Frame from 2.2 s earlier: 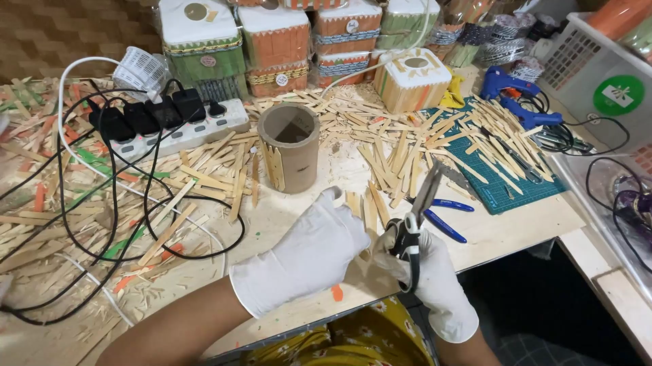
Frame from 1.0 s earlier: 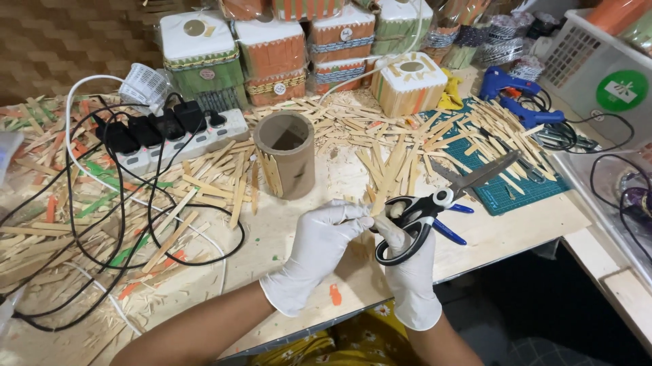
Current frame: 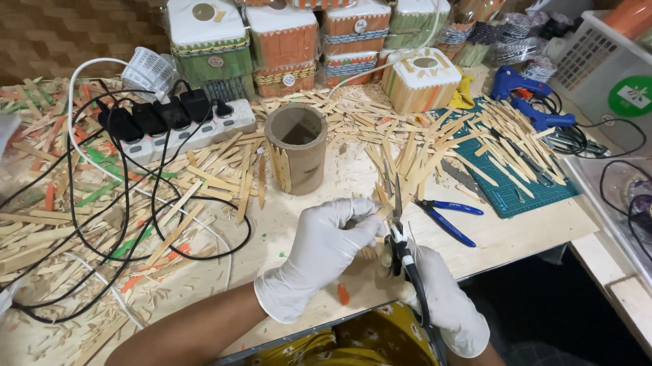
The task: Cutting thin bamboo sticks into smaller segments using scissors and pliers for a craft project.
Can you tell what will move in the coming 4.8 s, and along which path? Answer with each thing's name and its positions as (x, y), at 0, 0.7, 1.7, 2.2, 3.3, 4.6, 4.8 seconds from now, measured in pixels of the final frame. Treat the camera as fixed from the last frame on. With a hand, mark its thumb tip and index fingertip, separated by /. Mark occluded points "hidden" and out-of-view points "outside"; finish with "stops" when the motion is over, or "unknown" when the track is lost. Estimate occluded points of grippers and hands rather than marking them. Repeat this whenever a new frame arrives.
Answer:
black and white scissors: (398, 236) (395, 234) (394, 236) (391, 238) (398, 242) (394, 241) (393, 250)
thin flat bamboo stick: (413, 183) (404, 184) (400, 185) (400, 184) (407, 192) (403, 189) (388, 181)
left hand: (379, 216)/(382, 215) (375, 221)/(380, 222) (374, 226)/(381, 222) (378, 222)/(376, 221) (383, 227)/(378, 244) (380, 226)/(381, 239) (368, 213)/(371, 212)
right hand: (404, 287)/(384, 269) (380, 273)/(388, 266) (394, 273)/(388, 264) (388, 276)/(377, 261) (405, 291)/(379, 272) (392, 276)/(389, 268) (379, 287)/(373, 262)

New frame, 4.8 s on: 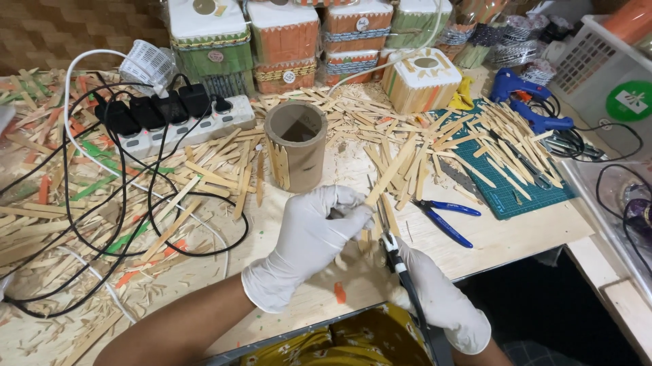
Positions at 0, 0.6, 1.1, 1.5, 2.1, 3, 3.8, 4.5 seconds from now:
black and white scissors: (391, 247) (398, 235) (391, 233) (391, 234) (392, 236) (397, 239) (388, 234) (385, 227)
thin flat bamboo stick: (387, 178) (393, 196) (387, 197) (388, 199) (388, 201) (373, 203) (367, 224) (362, 215)
left hand: (367, 210)/(370, 209) (381, 222)/(374, 213) (375, 217)/(373, 233) (375, 220)/(375, 237) (376, 222)/(379, 237) (370, 210)/(373, 207) (373, 218)/(371, 214) (364, 208)/(365, 209)
right hand: (376, 284)/(370, 259) (384, 263)/(381, 251) (378, 265)/(373, 240) (382, 266)/(378, 258) (389, 270)/(368, 236) (390, 273)/(375, 263) (380, 266)/(372, 260) (394, 273)/(383, 264)

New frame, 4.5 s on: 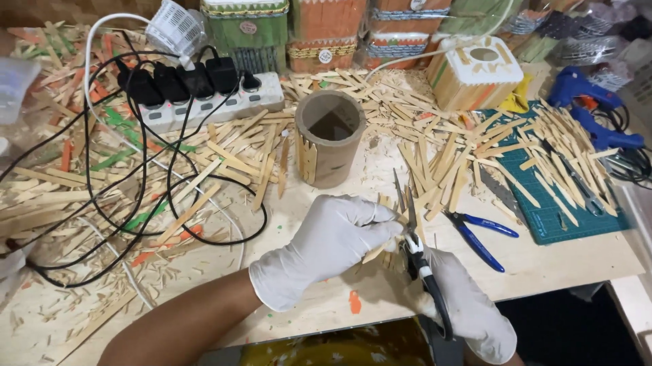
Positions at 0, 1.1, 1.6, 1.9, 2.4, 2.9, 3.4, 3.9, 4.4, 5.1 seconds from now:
black and white scissors: (416, 249) (410, 279) (404, 307) (408, 308) (403, 302) (437, 267) (505, 170) stops
blue-handled cutting pliers: (474, 231) (474, 231) (474, 231) (474, 231) (474, 231) (474, 231) (474, 231) (468, 227) (466, 232) (403, 256)
thin flat bamboo stick: (392, 235) (393, 246) (384, 262) (392, 262) (388, 259) (318, 228) (342, 223) (351, 210) (340, 201) (343, 225)
left hand: (396, 228)/(397, 228) (386, 258)/(381, 248) (376, 279)/(376, 283) (381, 282)/(380, 278) (378, 276)/(380, 272) (310, 249)/(315, 229) (339, 237)/(338, 221) (346, 221)/(344, 208) (339, 215)/(343, 207) (354, 235)/(360, 224)
right hand: (417, 295)/(405, 283) (422, 326)/(411, 312) (409, 344)/(403, 318) (409, 345)/(403, 317) (409, 344)/(399, 313) (429, 308)/(444, 273) (518, 190)/(529, 182) (467, 244)/(476, 214) (465, 245)/(461, 210) (392, 268)/(395, 233)

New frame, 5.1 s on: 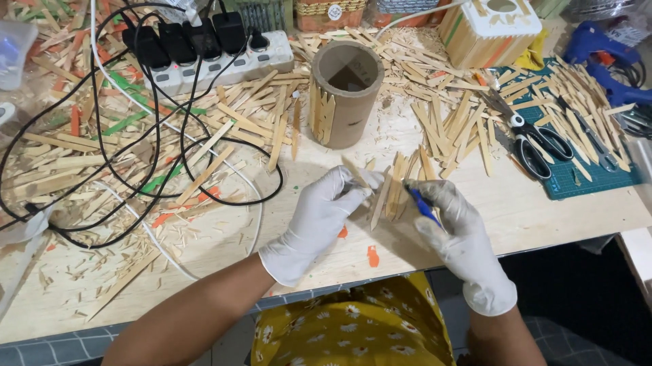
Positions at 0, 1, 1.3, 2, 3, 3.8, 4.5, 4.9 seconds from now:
blue-handled cutting pliers: (423, 204) (397, 210) (401, 212) (399, 206) (403, 219) (407, 237) (468, 274) (436, 214)
thin flat bamboo stick: (361, 179) (370, 169) (373, 172) (374, 175) (380, 189) (388, 216) (387, 198) (382, 188)
left hand: (372, 189)/(378, 177) (361, 197)/(350, 150) (362, 200)/(353, 153) (364, 203)/(359, 152) (364, 218)/(373, 169) (374, 241)/(395, 191) (377, 234)/(379, 174) (369, 211)/(372, 190)
right hand: (410, 219)/(413, 185) (388, 229)/(397, 198) (394, 230)/(401, 201) (391, 228)/(398, 196) (406, 236)/(398, 214) (399, 247)/(403, 221) (451, 273)/(471, 249) (420, 224)/(431, 200)

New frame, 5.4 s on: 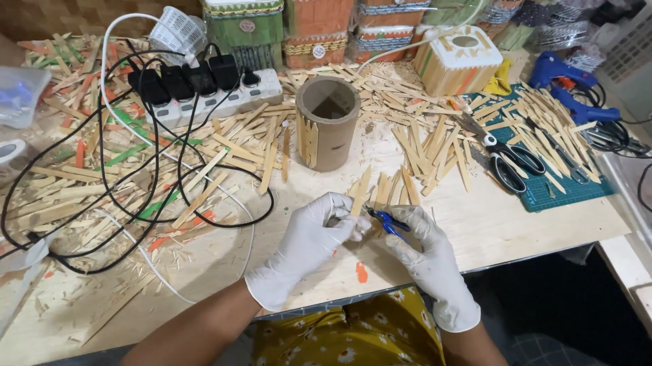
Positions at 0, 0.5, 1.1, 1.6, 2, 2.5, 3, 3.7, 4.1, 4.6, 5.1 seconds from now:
blue-handled cutting pliers: (386, 221) (389, 220) (391, 222) (391, 228) (406, 217) (405, 186) (441, 177) (376, 217) (381, 220) stops
thin flat bamboo stick: (359, 200) (362, 203) (363, 205) (363, 214) (350, 219) (373, 208) (387, 175) (325, 179) (346, 178) (349, 178) (355, 184)
left hand: (355, 221)/(360, 210) (352, 225)/(360, 203) (361, 225)/(357, 203) (364, 219)/(366, 215) (351, 223)/(357, 215) (346, 212)/(350, 209) (338, 205)/(335, 196) (336, 202)/(339, 209) (342, 212)/(343, 202) (348, 214)/(346, 210) (353, 217)/(352, 216)
right hand: (383, 235)/(386, 213) (383, 232)/(382, 212) (381, 233)/(384, 218) (383, 235)/(382, 218) (395, 228)/(403, 205) (386, 212)/(389, 189) (404, 194)/(411, 182) (368, 227)/(364, 214) (365, 237)/(372, 215) (373, 237)/(373, 219) (374, 236)/(375, 221)

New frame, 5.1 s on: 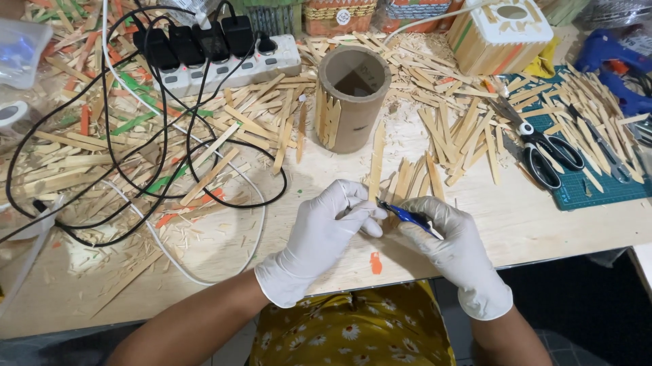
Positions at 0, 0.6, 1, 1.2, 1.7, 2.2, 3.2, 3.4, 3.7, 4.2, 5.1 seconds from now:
blue-handled cutting pliers: (403, 215) (405, 216) (407, 218) (433, 208) (426, 205) (414, 199) (422, 199) (419, 197) (417, 196) (398, 203) (399, 209)
thin flat bamboo stick: (376, 170) (372, 172) (374, 181) (359, 178) (395, 191) (373, 176) (377, 180) (377, 178) (384, 185) (371, 189) (366, 183)
left hand: (372, 206)/(370, 204) (373, 211)/(373, 211) (373, 223)/(375, 219) (369, 220)/(373, 225) (375, 202)/(370, 197) (374, 208)/(369, 201) (376, 217)/(370, 214) (374, 215)/(369, 213) (378, 224)/(375, 220) (370, 199)/(367, 192) (361, 193)/(360, 184)
right hand: (392, 226)/(394, 210) (395, 226)/(402, 211) (395, 228)/(406, 198) (419, 216)/(431, 189) (394, 217)/(405, 204) (377, 211)/(390, 201) (383, 206)/(393, 200) (383, 205)/(390, 196) (379, 212)/(389, 204) (371, 212)/(378, 198) (390, 219)/(392, 203)

